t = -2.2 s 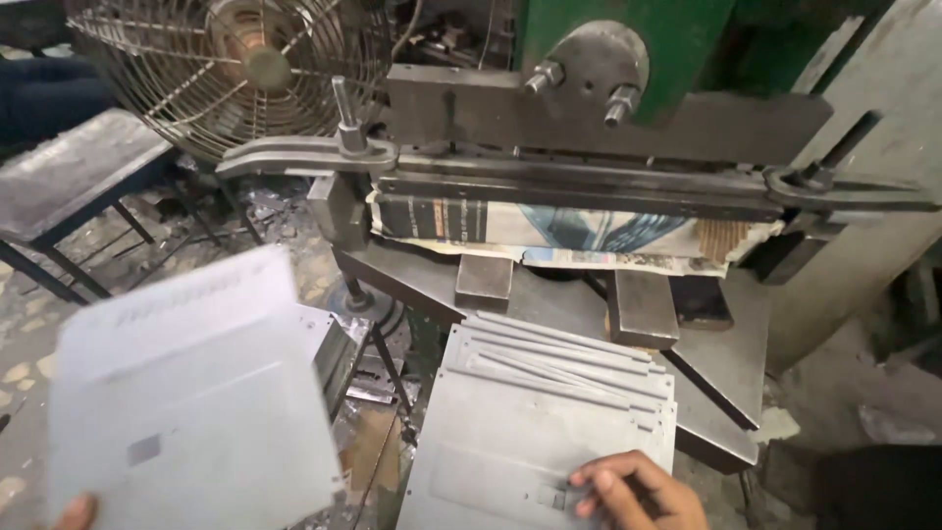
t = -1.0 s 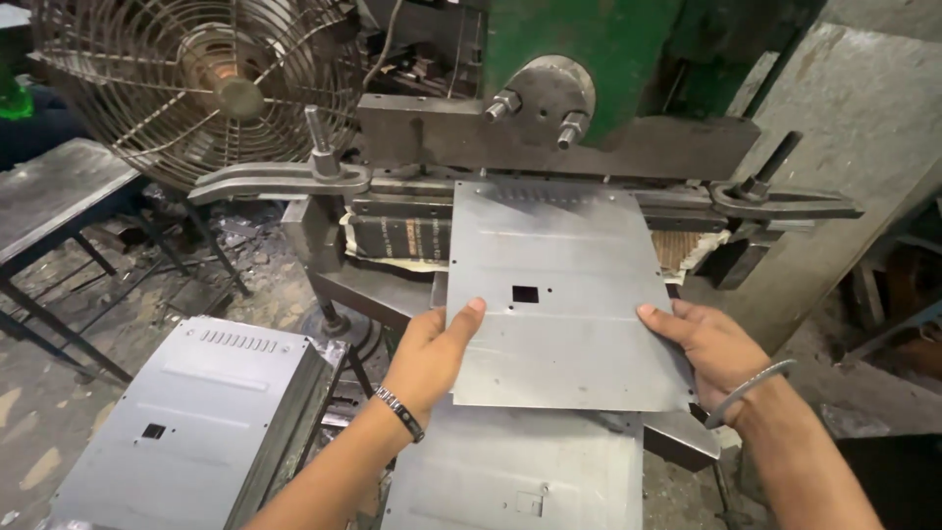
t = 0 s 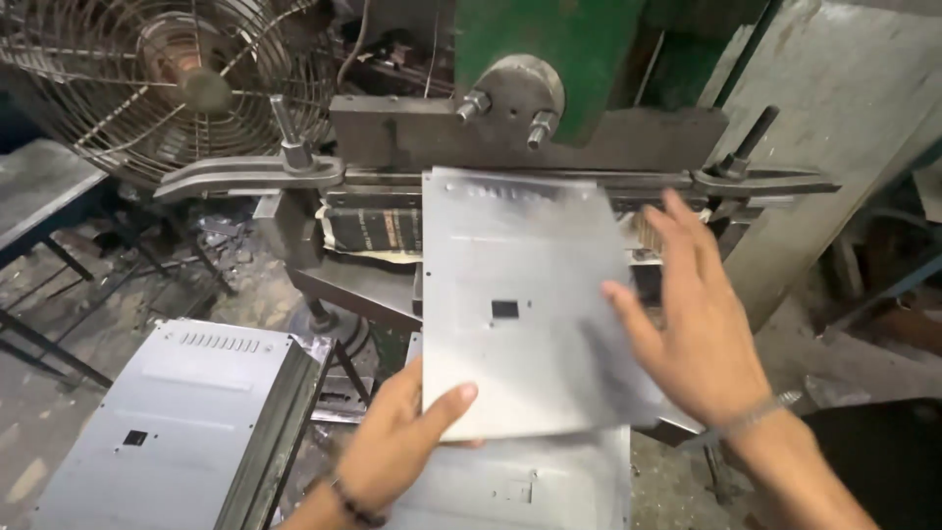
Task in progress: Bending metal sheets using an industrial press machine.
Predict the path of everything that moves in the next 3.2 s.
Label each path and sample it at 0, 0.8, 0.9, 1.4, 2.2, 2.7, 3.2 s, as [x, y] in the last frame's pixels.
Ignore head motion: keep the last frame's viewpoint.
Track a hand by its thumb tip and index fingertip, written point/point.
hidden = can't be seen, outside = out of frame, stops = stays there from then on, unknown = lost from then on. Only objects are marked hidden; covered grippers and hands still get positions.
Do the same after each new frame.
grey metal sheet with vents and square hole: [530, 306] [540, 303] [542, 291] [532, 273] [525, 345] [486, 453] [486, 453]
left hand: [465, 380]/[473, 345] [434, 281]/[438, 287] [435, 262]/[444, 277] [428, 241]/[441, 254] [420, 355]/[424, 351] [126, 427]/[87, 438] [104, 464]/[56, 483]
right hand: [609, 286]/[661, 214] [627, 280]/[604, 291] [630, 267]/[609, 277] [616, 258]/[596, 272] [627, 346]/[618, 355] [670, 367]/[652, 375] [630, 385]/[617, 400]

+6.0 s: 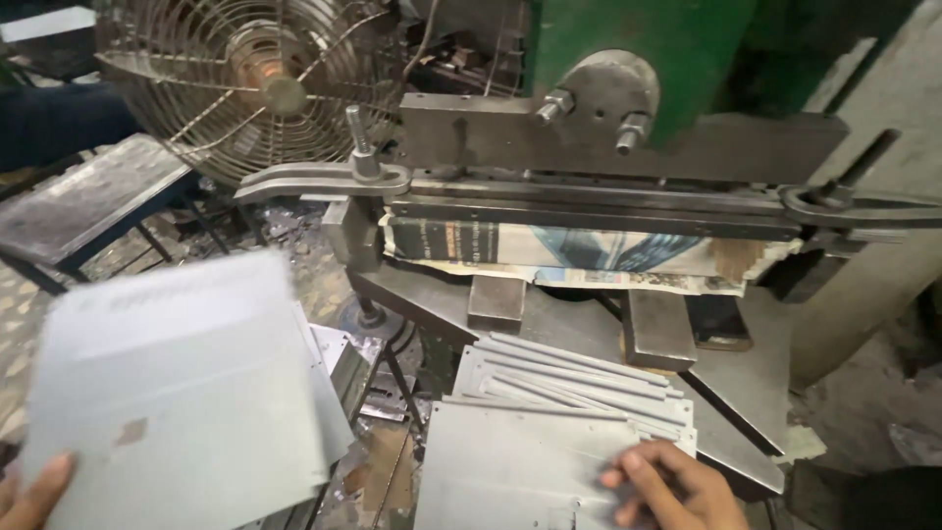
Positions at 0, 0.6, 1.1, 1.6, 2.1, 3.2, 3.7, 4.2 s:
grey metal sheet with vents and square hole: [177, 405] [610, 296] [612, 299] [607, 308] [556, 432] [616, 298] [613, 304] [581, 401]
left hand: [96, 469]/[106, 428] [517, 291]/[531, 287] [517, 291]/[531, 288] [513, 306]/[493, 306] [475, 401]/[484, 358] [520, 268]/[537, 285] [519, 279]/[523, 291] [428, 354]/[437, 352]
right hand: [630, 454]/[625, 467] [698, 296]/[674, 306] [697, 298]/[672, 307] [689, 307]/[673, 307] [623, 389]/[617, 301] [711, 284]/[706, 291] [706, 293]/[709, 300] [726, 378]/[718, 390]

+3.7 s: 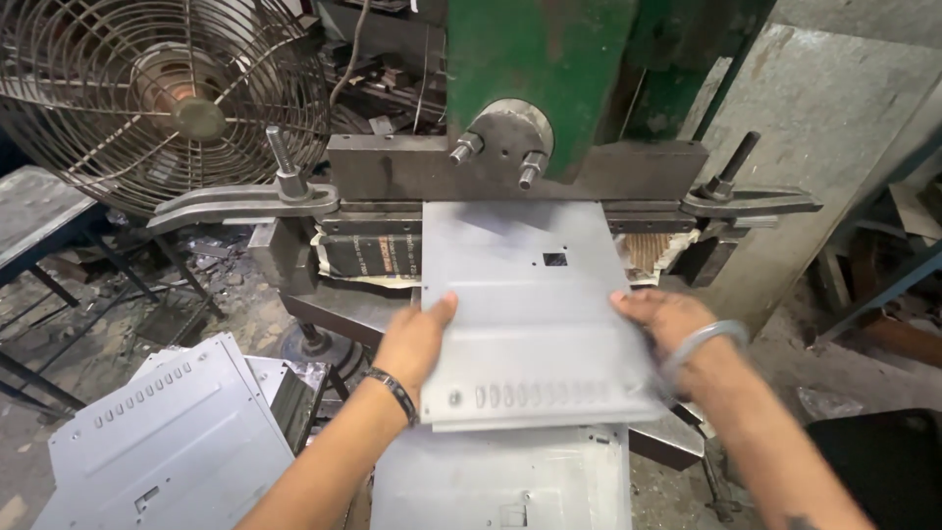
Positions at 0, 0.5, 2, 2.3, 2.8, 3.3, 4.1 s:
grey metal sheet with vents and square hole: [533, 312] [514, 408] [502, 483] stops
grey metal sheet with vents and square hole: [168, 456] [168, 456] [526, 310] [530, 311] [521, 318] [486, 468] [531, 307]
left hand: [448, 297]/[454, 308] [365, 380]/[375, 377] [460, 325]/[472, 321] [459, 324]/[471, 321] [457, 357]/[472, 352] [419, 433]/[428, 393] [445, 288]/[447, 288]
right hand: [617, 295]/[621, 302] [640, 370]/[636, 382] [617, 310]/[597, 330] [616, 309]/[595, 326] [625, 308]/[630, 302] [530, 422]/[554, 424] [633, 284]/[623, 292]

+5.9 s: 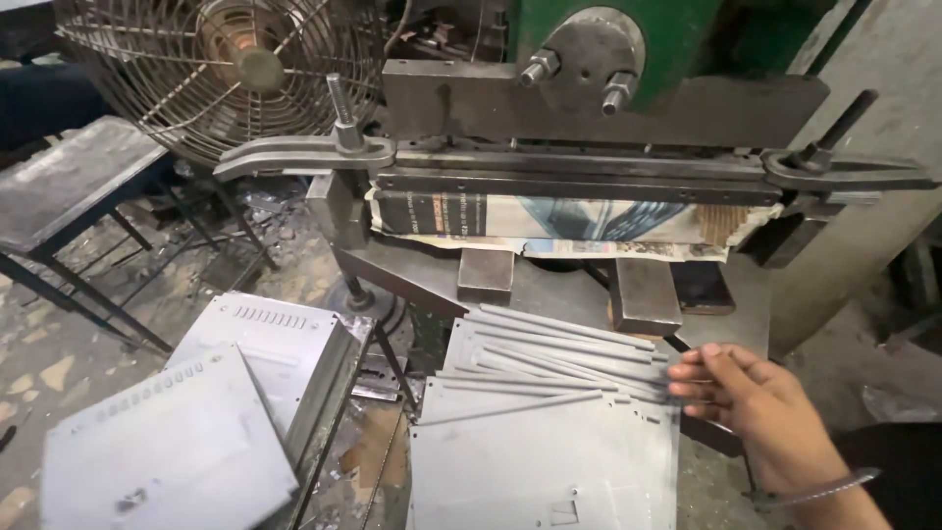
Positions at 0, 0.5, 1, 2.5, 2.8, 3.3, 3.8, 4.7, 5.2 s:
grey metal sheet with vents and square hole: hidden [534, 305] [614, 274] [601, 291] [609, 273] [612, 271] [610, 276] [559, 463] [559, 463]
grey metal sheet with vents and square hole: [262, 346] [262, 346] [262, 346] [262, 346] [262, 346] [262, 346] [262, 346] [262, 346] [221, 384]
right hand: [715, 348]/[688, 360] [642, 330]/[615, 332] [699, 296]/[681, 302] [694, 287]/[691, 300] [704, 276]/[692, 282] [704, 276]/[695, 281] [709, 296]/[698, 302] [711, 339]/[684, 357] [635, 414]/[619, 423]

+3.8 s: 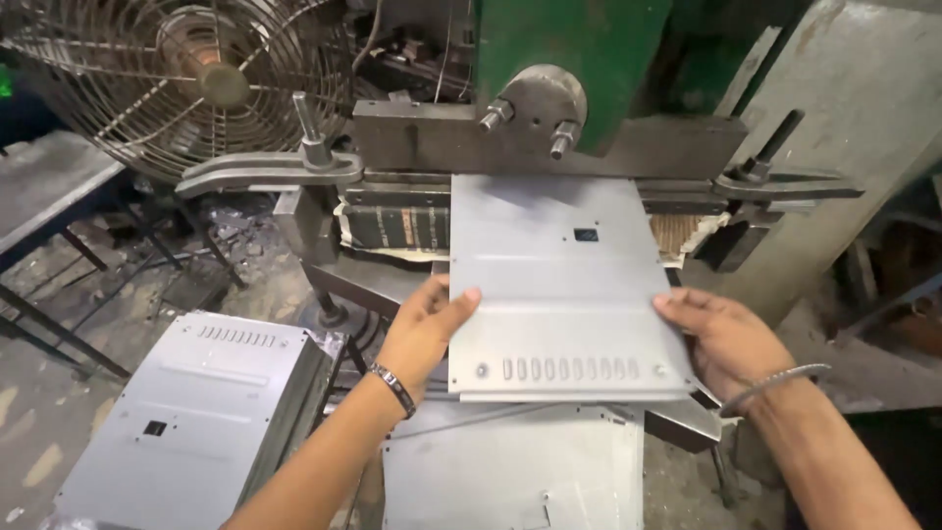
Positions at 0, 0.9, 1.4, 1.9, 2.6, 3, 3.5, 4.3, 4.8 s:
grey metal sheet with vents and square hole: [562, 286] [521, 462] stops
grey metal sheet with vents and square hole: [184, 424] [184, 424] [162, 439] [140, 454] [562, 295] [561, 295] [558, 290] [550, 315] [532, 417]
left hand: [476, 295]/[478, 294] [155, 523]/[111, 527] unknown
right hand: [664, 304]/[655, 310] [668, 344]/[645, 362] [601, 419]/[587, 429] [538, 463]/[527, 470] [657, 303]/[636, 318] [654, 306]/[633, 318] [648, 300]/[629, 315] [664, 302]/[701, 256] [597, 403]/[606, 392]

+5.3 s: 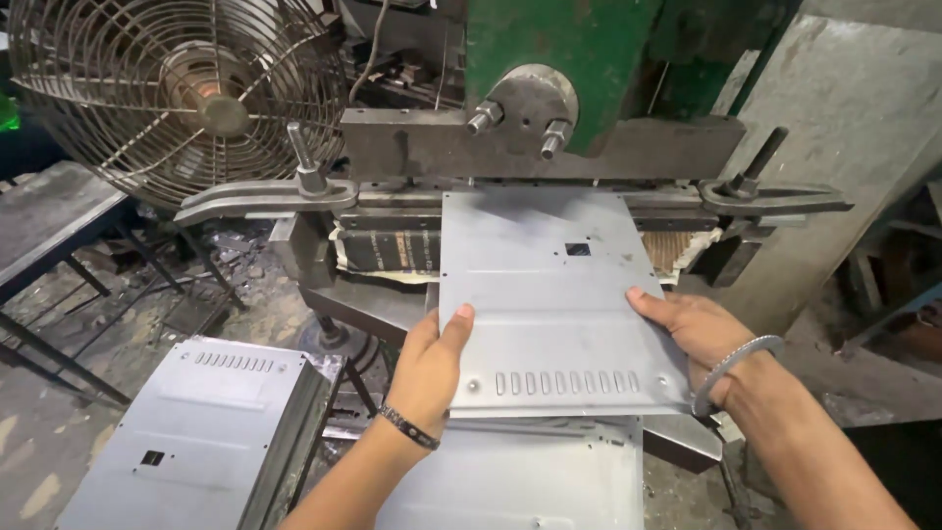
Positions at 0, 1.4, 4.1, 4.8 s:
grey metal sheet with vents and square hole: [556, 300] [527, 422] hidden hidden
stack of bent metal sheets: hidden hidden [603, 462] [560, 443]
left hand: [466, 307]/[484, 309] [403, 426]/[400, 386] [371, 475]/[401, 451] [424, 381]/[397, 282]
right hand: [634, 294]/[619, 307] [661, 435]/[663, 428] [826, 493]/[813, 409] [651, 455]/[687, 360]

